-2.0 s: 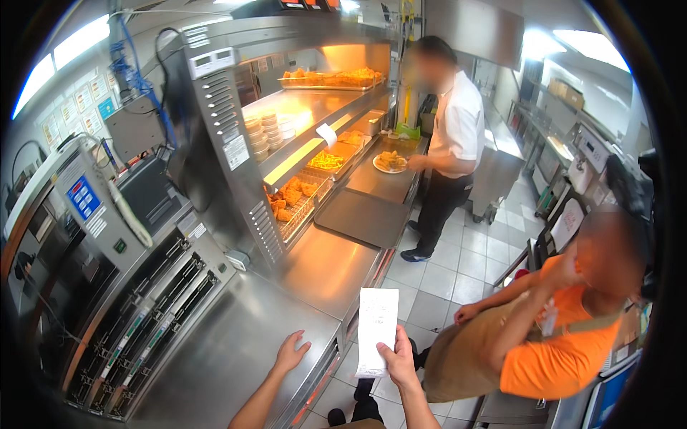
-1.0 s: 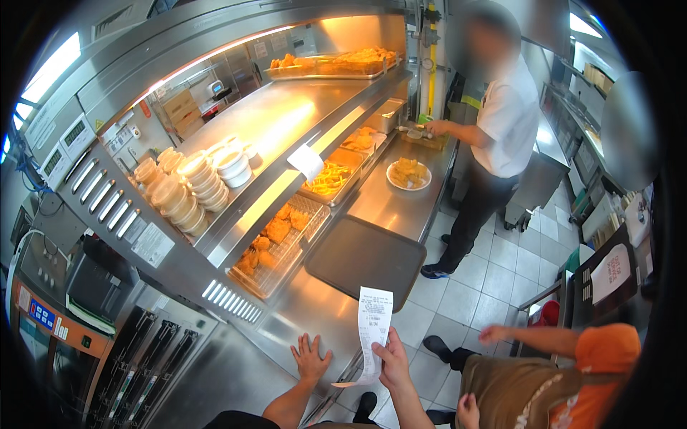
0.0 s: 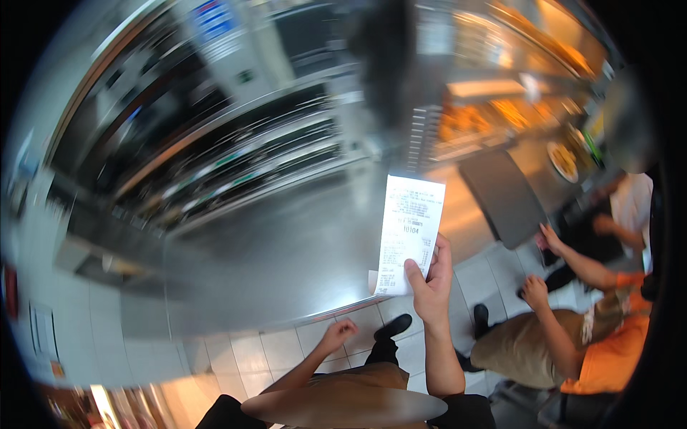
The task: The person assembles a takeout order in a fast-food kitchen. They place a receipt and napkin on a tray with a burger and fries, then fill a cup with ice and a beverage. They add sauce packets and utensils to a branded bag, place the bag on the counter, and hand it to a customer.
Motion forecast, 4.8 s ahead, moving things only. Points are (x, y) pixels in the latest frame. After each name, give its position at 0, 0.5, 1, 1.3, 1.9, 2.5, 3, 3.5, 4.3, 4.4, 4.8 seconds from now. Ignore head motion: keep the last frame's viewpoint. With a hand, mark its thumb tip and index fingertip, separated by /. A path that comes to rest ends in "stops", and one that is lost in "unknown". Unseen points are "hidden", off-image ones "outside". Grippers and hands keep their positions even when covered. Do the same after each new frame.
long white receipt: (409, 236) (160, 381) (151, 416) outside outside outside outside outside hidden hidden hidden
left hand: (355, 331)/(355, 332) (298, 426)/(302, 423) outside outside outside outside outside outside (120, 381)/(121, 380) (121, 377)/(120, 375) (117, 371)/(117, 374)
right hand: (410, 260)/(424, 232) (163, 394)/(153, 379) (146, 417)/(140, 415) outside outside (122, 410)/(121, 410) (114, 398)/(114, 396) (113, 403)/(113, 401) (123, 365)/(123, 364) stops

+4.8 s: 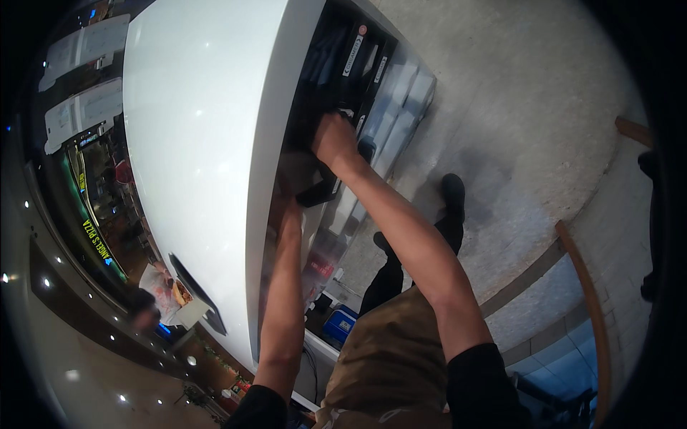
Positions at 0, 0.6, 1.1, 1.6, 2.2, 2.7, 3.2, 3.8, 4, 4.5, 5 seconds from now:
dark serving tray: (198, 293) (198, 293) (198, 293) (198, 293) (198, 293) (198, 293) (198, 293) (206, 277) (191, 266) (182, 222) (184, 327)
white plate with burger and fries: (182, 294) (182, 294) (182, 294) (182, 294) (182, 294) (182, 294) (182, 294) (202, 274) (188, 260) (176, 201) hidden
clear cup of pale drink: (191, 313) (191, 313) (191, 313) (191, 313) (191, 313) (191, 313) (191, 313) (201, 284) (184, 269) (172, 191) hidden
small white order slip: (211, 304) (211, 304) (211, 304) (211, 304) (211, 304) (211, 304) (211, 304) (220, 284) (202, 269) (190, 198) hidden
brown paper napkin: hidden hidden hidden hidden (269, 257) (229, 338) (210, 324) (211, 315) (198, 301) (192, 248) (183, 326)
small white sachet: hidden hidden (382, 139) (382, 193) (480, 243) (292, 343) (213, 320) (225, 300) (209, 288) (196, 234) hidden
left hand: (282, 169)/(265, 168) (280, 177)/(273, 174) (281, 177)/(275, 175) (290, 186)/(284, 182) (329, 209)/(322, 204) (228, 334)/(223, 332) (210, 308)/(209, 303) (224, 294)/(226, 290) (206, 288)/(209, 283) (220, 312)/(217, 307) (408, 347)/(412, 345)
right hand: (315, 135)/(314, 134) (331, 123)/(331, 122) (386, 150)/(389, 131) (376, 195)/(380, 183) (481, 225)/(475, 227) (301, 342)/(291, 334) (225, 325)/(222, 324) (221, 269)/(222, 258) (208, 245)/(207, 235) (185, 180)/(184, 168) (248, 330)/(250, 329)

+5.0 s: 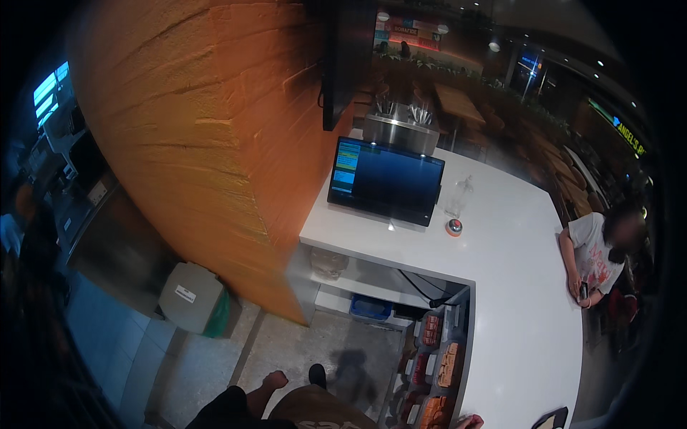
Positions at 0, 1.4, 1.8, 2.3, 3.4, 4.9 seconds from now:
orange paper cup: hidden hidden hidden hidden (52, 245) (49, 220)
left hand: (288, 380)/(286, 377) (348, 163)/(349, 157) (368, 168)/(370, 161) (334, 344)/(333, 344) (211, 425)/(215, 425) (68, 250)/(65, 244)
right hand: (473, 417)/(471, 418) (456, 241)/(466, 233) (455, 240)/(467, 232) (450, 236)/(462, 221) (261, 357)/(259, 355) (110, 217)/(111, 211)

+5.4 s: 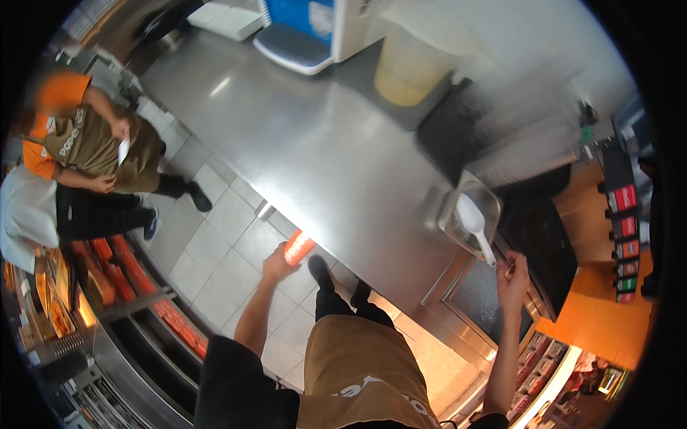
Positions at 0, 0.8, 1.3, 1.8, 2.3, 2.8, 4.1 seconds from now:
orange paper cup: (296, 250) (265, 308) (453, 344) (502, 339) (535, 298) (492, 306) (495, 335)
white plastic ice scoop: (473, 222) (499, 292) (452, 302) (424, 279) (471, 305) (507, 323) (434, 272)
left hand: (301, 268)/(286, 245) (259, 322)/(239, 307) (380, 365)/(354, 342) (428, 375)/(395, 344) (471, 304)/(485, 275) (470, 304)/(485, 290) (468, 347)/(462, 312)
right hand: (501, 265)/(509, 258) (508, 325)/(508, 321) (460, 313)/(459, 309) (434, 288)/(434, 280) (483, 318)/(484, 306) (515, 337)/(518, 326) (442, 290)/(446, 276)

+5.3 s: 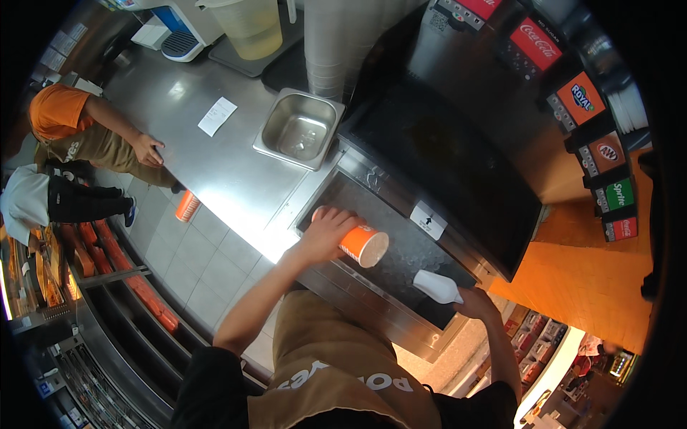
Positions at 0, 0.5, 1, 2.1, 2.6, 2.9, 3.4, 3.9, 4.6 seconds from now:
orange paper cup: (355, 239) (361, 242) (362, 273) (282, 306) (223, 369) (227, 419) outside outside outside
white plastic ice scoop: (438, 286) (396, 166) (303, 132) (298, 141) (298, 141) (298, 141) hidden hidden hidden
left hand: (347, 250)/(363, 223) (351, 249)/(355, 220) (349, 270)/(352, 236) (324, 289)/(290, 248) (257, 342)/(224, 336) (251, 385)/(224, 387) outside outside outside
right hand: (457, 304)/(455, 289) (422, 203)/(418, 178) (339, 127)/(340, 113) (422, 257)/(433, 242) (391, 293)/(401, 274) (344, 302)/(348, 270) (261, 428)/(245, 427) outside outside

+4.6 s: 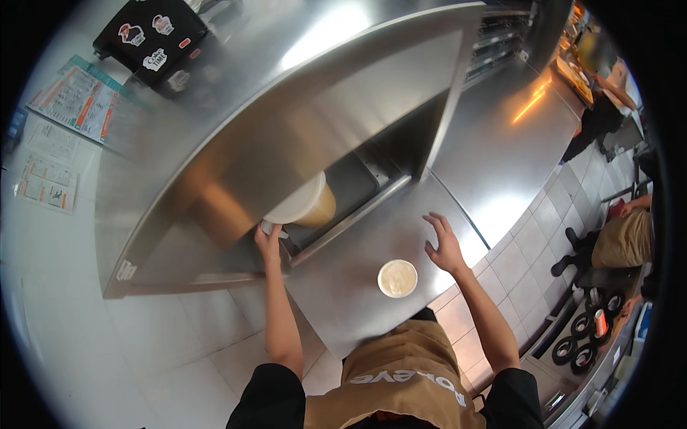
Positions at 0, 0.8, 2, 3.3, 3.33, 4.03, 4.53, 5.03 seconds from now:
orange paper cup: (397, 279) (397, 279) (397, 279) (399, 280) (399, 280) (418, 271) (421, 279) (420, 283)
clear pitcher of creamy beverage: (305, 203) (320, 212) (318, 207) (309, 249) (311, 252) (344, 307) (350, 310) (355, 317)
left hand: (281, 223)/(272, 217) (285, 226)/(281, 224) (292, 217)/(286, 216) (278, 293)/(267, 285) (278, 298)/(267, 289) (295, 338)/(289, 330) (293, 339)/(284, 328) (293, 346)/(291, 338)
right hand: (425, 247)/(423, 217) (382, 176)/(381, 167) (361, 214)/(366, 194) (403, 296)/(419, 259) (397, 294)/(413, 258) (405, 276)/(420, 245) (406, 282)/(415, 253) (401, 289)/(411, 259)

